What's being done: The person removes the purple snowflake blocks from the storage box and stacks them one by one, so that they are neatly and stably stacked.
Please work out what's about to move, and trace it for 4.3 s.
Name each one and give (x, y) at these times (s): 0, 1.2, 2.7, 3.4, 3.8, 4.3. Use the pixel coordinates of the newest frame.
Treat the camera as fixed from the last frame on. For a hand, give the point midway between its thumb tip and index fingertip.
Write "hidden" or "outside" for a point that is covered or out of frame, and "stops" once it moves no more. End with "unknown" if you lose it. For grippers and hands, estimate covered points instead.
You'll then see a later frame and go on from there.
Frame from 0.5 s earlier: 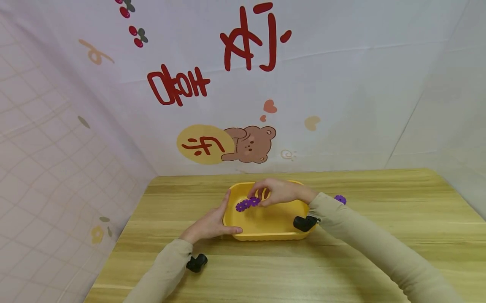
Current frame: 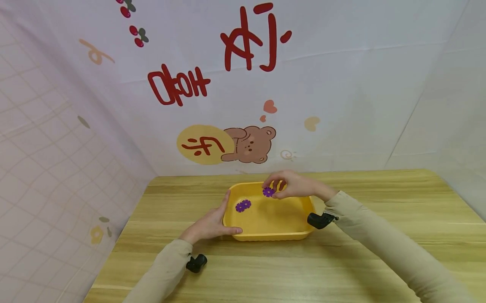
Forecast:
purple snowflake block: (268, 192) (310, 181) (339, 198) stops
right hand: (268, 195) (311, 184) (342, 200) stops

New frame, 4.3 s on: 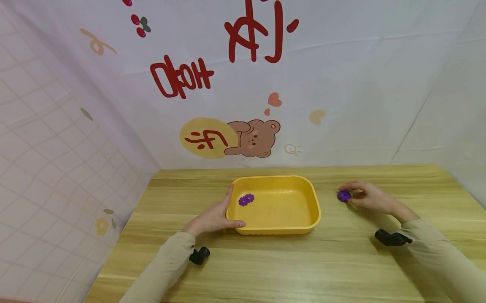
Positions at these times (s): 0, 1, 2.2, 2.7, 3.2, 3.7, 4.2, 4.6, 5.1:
purple snowflake block: (243, 201) (243, 201) (243, 201) (243, 201) (243, 201) (245, 203) (245, 205) (245, 197) (255, 189)
right hand: (346, 196) (313, 180) (269, 192) (254, 201) (244, 203) (245, 205) (245, 209) (245, 201) (254, 191)

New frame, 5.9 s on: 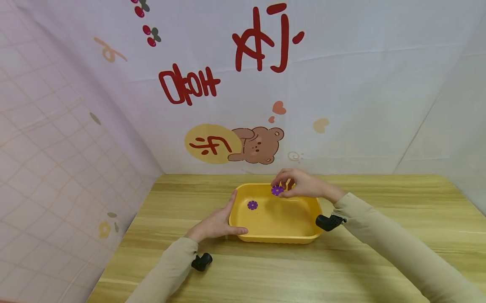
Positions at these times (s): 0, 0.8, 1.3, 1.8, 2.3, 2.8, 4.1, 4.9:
purple snowflake block: (277, 190) (303, 181) (321, 182) (338, 185) (343, 197) (348, 202) stops
right hand: (276, 193) (302, 184) (321, 184) (338, 189) (344, 199) (350, 202) (350, 200) (325, 182)

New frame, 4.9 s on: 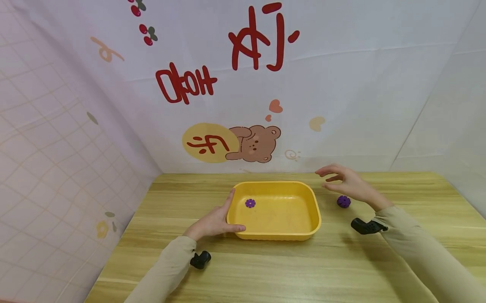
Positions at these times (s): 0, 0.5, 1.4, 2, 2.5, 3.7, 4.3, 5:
purple snowflake block: (250, 203) (250, 203) (250, 203) (250, 203) (250, 203) (251, 212) (250, 210) (251, 199)
right hand: (321, 180) (296, 180) (263, 196) (255, 204) (251, 206) (251, 215) (251, 212) (251, 202)

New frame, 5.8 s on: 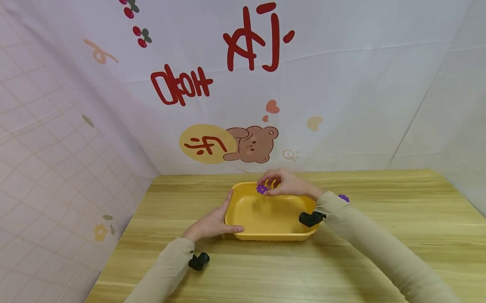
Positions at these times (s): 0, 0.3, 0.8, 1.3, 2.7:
purple snowflake block: (262, 189) (270, 182) (288, 181) (300, 182) (340, 192)
right hand: (262, 192) (270, 186) (288, 183) (301, 184) (342, 192)

